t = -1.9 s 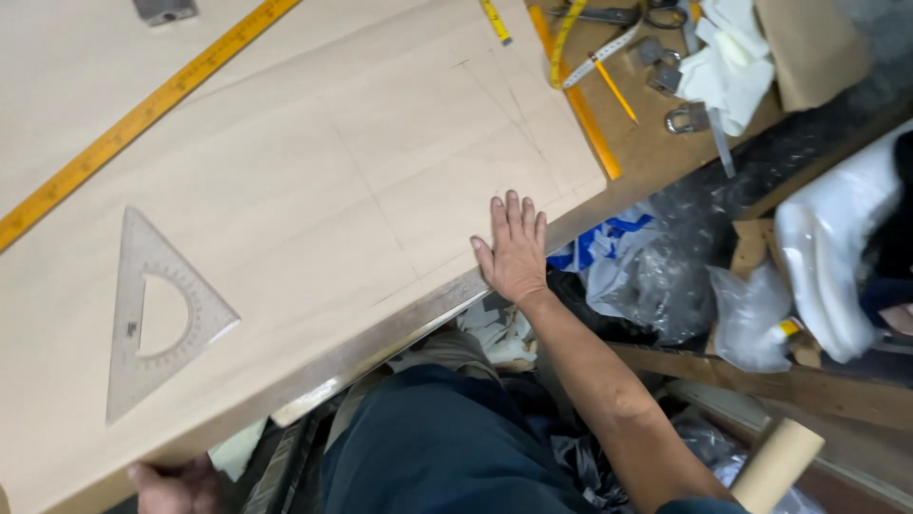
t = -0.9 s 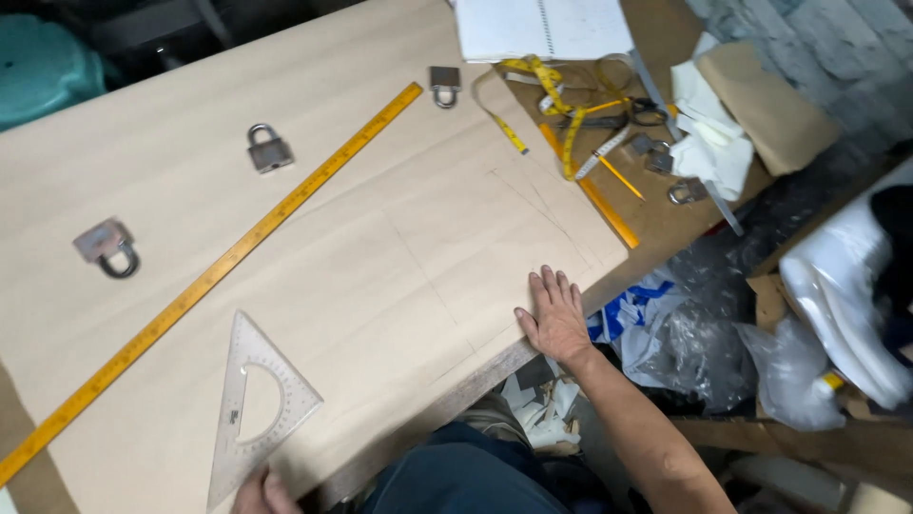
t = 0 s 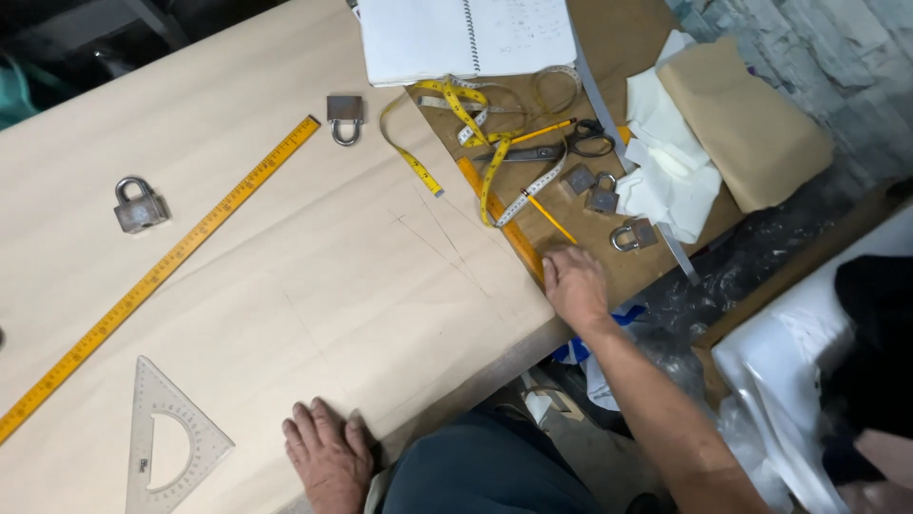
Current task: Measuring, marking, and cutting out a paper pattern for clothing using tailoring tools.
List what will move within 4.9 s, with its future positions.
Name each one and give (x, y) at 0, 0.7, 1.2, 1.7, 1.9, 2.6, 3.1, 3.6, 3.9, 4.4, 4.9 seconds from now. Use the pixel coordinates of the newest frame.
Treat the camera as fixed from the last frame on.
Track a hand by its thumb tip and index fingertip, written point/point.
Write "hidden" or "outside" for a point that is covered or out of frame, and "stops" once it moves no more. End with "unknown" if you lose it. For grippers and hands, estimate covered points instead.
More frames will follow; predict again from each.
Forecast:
curved metal ruler: (605, 119) (605, 119) (605, 119) (595, 94) (600, 98) (511, 123) (376, 161) (338, 344) (347, 339) (354, 337) (356, 341)
short orange ruler: (505, 226) (521, 221) (544, 230) stops
yellow pencil with red eraser: (551, 217) (551, 217) (551, 217) (551, 217) (551, 217) (551, 217) (551, 217) (551, 217) (551, 217) (571, 198) (434, 176)
clear triangular set square: (168, 445) (168, 445) (168, 445) (168, 445) (168, 445) (168, 445) (154, 437) (127, 429) (127, 429) (127, 429) (108, 414)
right hand: (541, 264)/(544, 259) (555, 268)/(564, 259) (619, 200)/(619, 195) (595, 118)/(614, 128) (595, 119)/(614, 117) unknown

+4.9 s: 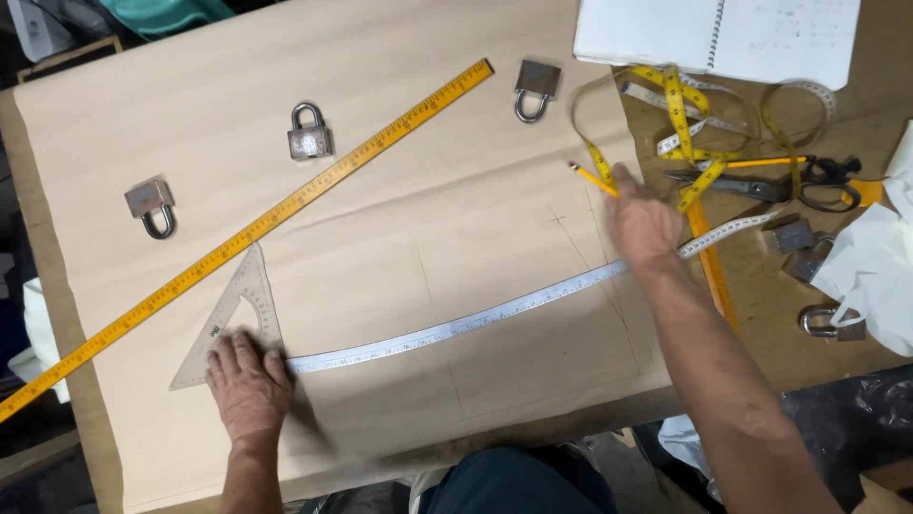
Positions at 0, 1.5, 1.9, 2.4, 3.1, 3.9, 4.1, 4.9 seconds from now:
curved metal ruler: (459, 327) (488, 275) (490, 265) (486, 261) (488, 254) (500, 248) (510, 245) (501, 261)
yellow pencil with red eraser: (598, 181) (327, 359) (329, 352) (330, 348) (321, 337) (467, 239) (510, 220) (375, 321)
left hand: (283, 355)/(245, 331) (324, 369)/(320, 337) (328, 359)/(323, 332) (328, 357)/(325, 331) (321, 349)/(319, 324) (460, 235)/(472, 234) (509, 220)/(518, 217) (383, 318)/(384, 294)
right hand: (608, 202)/(620, 170) (499, 263)/(561, 232) (504, 257)/(563, 226) (496, 263)/(563, 227) stops

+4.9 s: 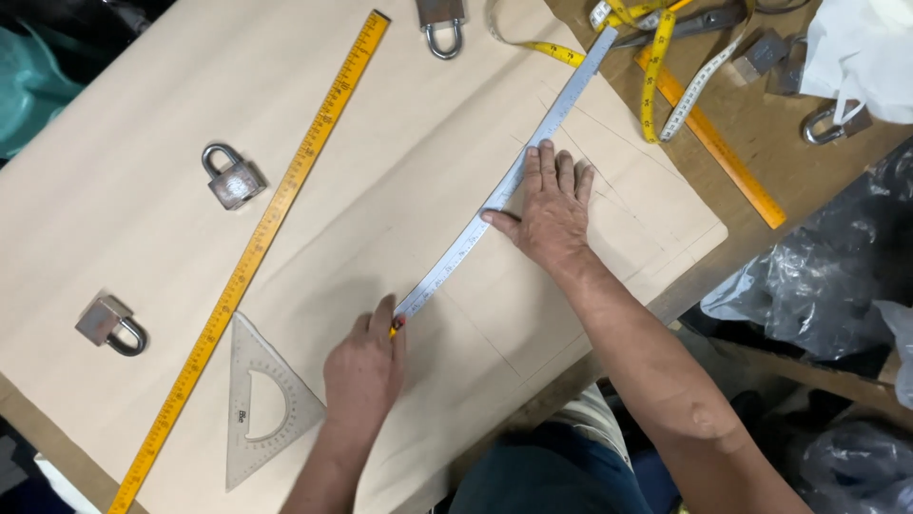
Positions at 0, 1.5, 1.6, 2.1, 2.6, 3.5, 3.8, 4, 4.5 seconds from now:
curved metal ruler: (494, 208) (270, 465) stops
short orange ruler: (710, 137) (710, 137) (710, 137) (688, 122) (781, 246) (477, 320) (478, 319) (473, 290) (457, 258)
yellow pencil with red eraser: (394, 330) hidden hidden (746, 163) (831, 297) (729, 265) (681, 250) (642, 238) (441, 197)
right hand: (484, 215)/(533, 153) (483, 423)/(468, 374) (496, 447)/(466, 381) (727, 184)/(758, 163) (812, 312)/(813, 314) unknown

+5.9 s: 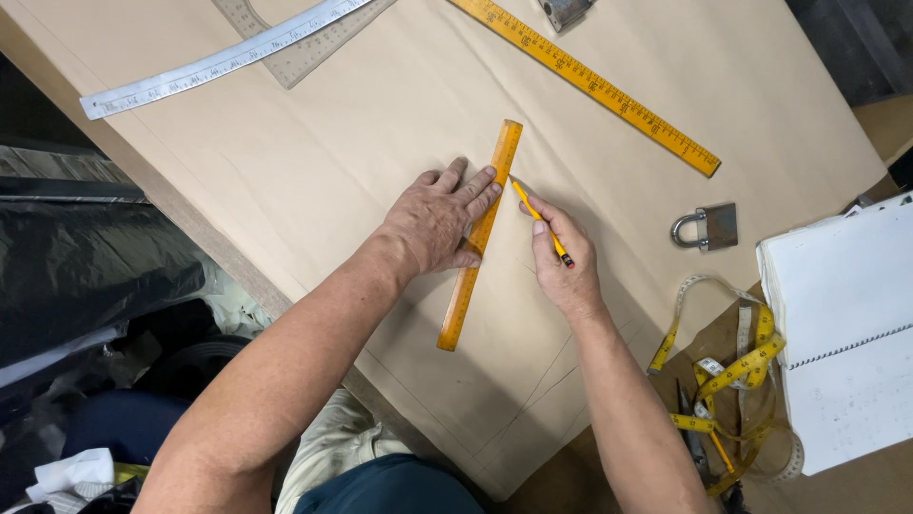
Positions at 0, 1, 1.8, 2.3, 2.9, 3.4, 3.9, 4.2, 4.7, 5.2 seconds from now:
short orange ruler: (479, 236) (481, 236) (483, 238) (484, 243) (485, 250) (489, 258) (493, 270) (492, 272) (499, 283) (507, 292)
yellow pencil with red eraser: (542, 223) (539, 230) (539, 237) (539, 244) (541, 249) (544, 254) (547, 250) (548, 253) stops
left hand: (474, 264)/(494, 186) (475, 265)/(492, 188) (476, 269)/(493, 190) (479, 276)/(492, 196) (485, 283)/(491, 204) (489, 292)/(489, 215) (496, 303)/(489, 227) (497, 304)/(489, 229) (506, 312)/(492, 240) (517, 322)/(496, 252)
right hand: (538, 224)/(527, 197) (536, 232)/(524, 208) (537, 240)/(524, 215) (539, 246)/(524, 222) (540, 252)/(523, 229) (544, 256)/(524, 235) (545, 253)/(524, 235) (544, 255)/(524, 236) (545, 259)/(525, 244) (544, 260)/(525, 249)

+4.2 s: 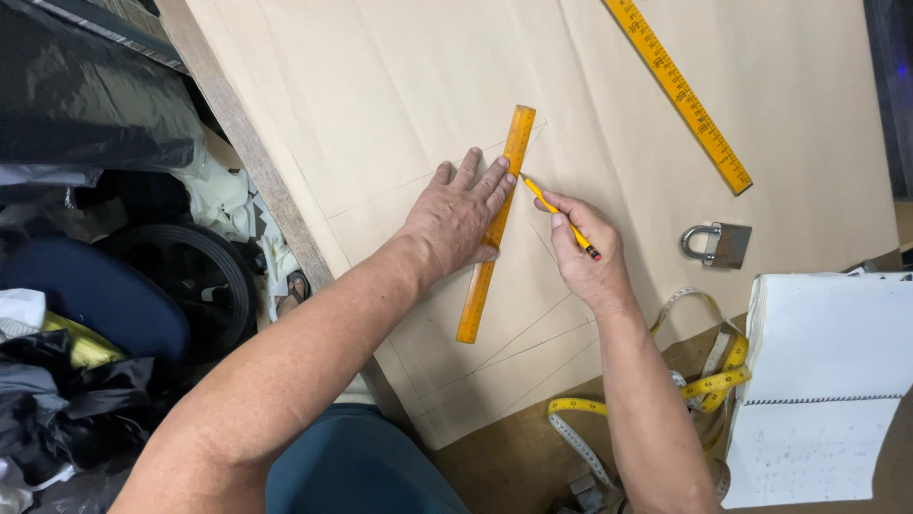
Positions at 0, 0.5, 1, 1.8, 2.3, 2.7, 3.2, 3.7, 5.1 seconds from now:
short orange ruler: (496, 224) (500, 237) (504, 249) (513, 259) (522, 266) (530, 272) (535, 274) (543, 276) (435, 263)
yellow pencil with red eraser: (561, 217) (560, 223) (562, 220) (565, 226) (570, 230) (570, 224) (572, 228) (578, 232) (560, 363)
left hand: (491, 257)/(507, 180) (497, 268)/(507, 192) (505, 281)/(507, 205) (517, 290)/(510, 218) (530, 295)/(513, 225) (542, 299)/(519, 231) (552, 298)/(522, 233) (554, 283)/(526, 239) (449, 291)/(426, 210)
right hand: (556, 218)/(542, 193) (555, 222)/(541, 201) (555, 222)/(540, 205) (559, 228)/(543, 211) (561, 229)/(543, 216) (559, 223)/(542, 214) (561, 228)/(544, 219) (564, 234)/(550, 226) (539, 365)/(562, 339)

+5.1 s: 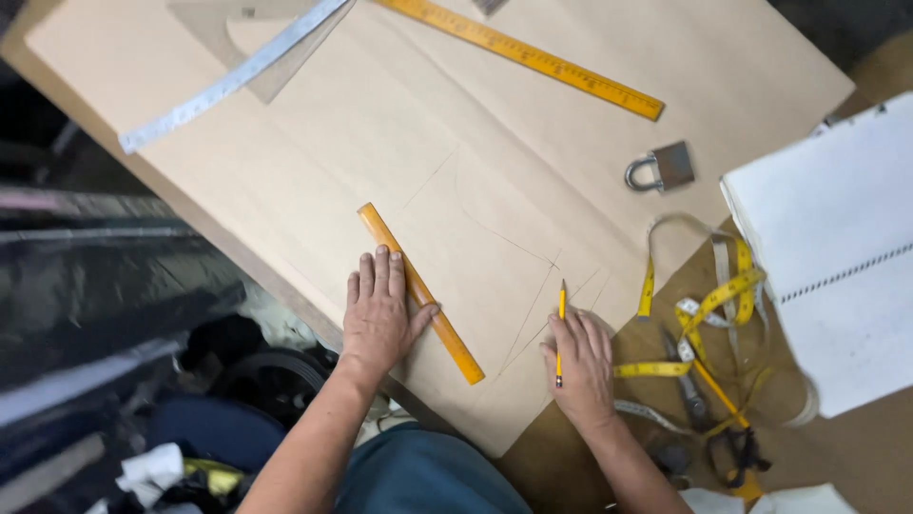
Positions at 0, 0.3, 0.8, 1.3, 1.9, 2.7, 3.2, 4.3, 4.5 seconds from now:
short orange ruler: (421, 293) (409, 284) (398, 267) (418, 281) (424, 275) (407, 270) (421, 266) (429, 262) (429, 263)
yellow pencil with red eraser: (561, 333) (564, 330) (517, 336) (479, 347) (469, 279) (480, 309) (467, 273) (471, 253) (471, 251)
left hand: (442, 310)/(396, 255) (420, 306)/(401, 238) (393, 292)/(414, 227) (406, 307)/(443, 249) (413, 296)/(447, 242) (398, 282)/(401, 262) (415, 283)/(447, 239) (422, 279)/(453, 235) (421, 279)/(453, 235)
right hand: (544, 342)/(553, 311) (539, 341)/(554, 311) (496, 337)/(518, 315) (457, 338)/(486, 330) (463, 280)/(479, 259) (469, 305)/(489, 287) (463, 271)/(475, 248) (469, 250)/(476, 224) (471, 247)/(477, 223)

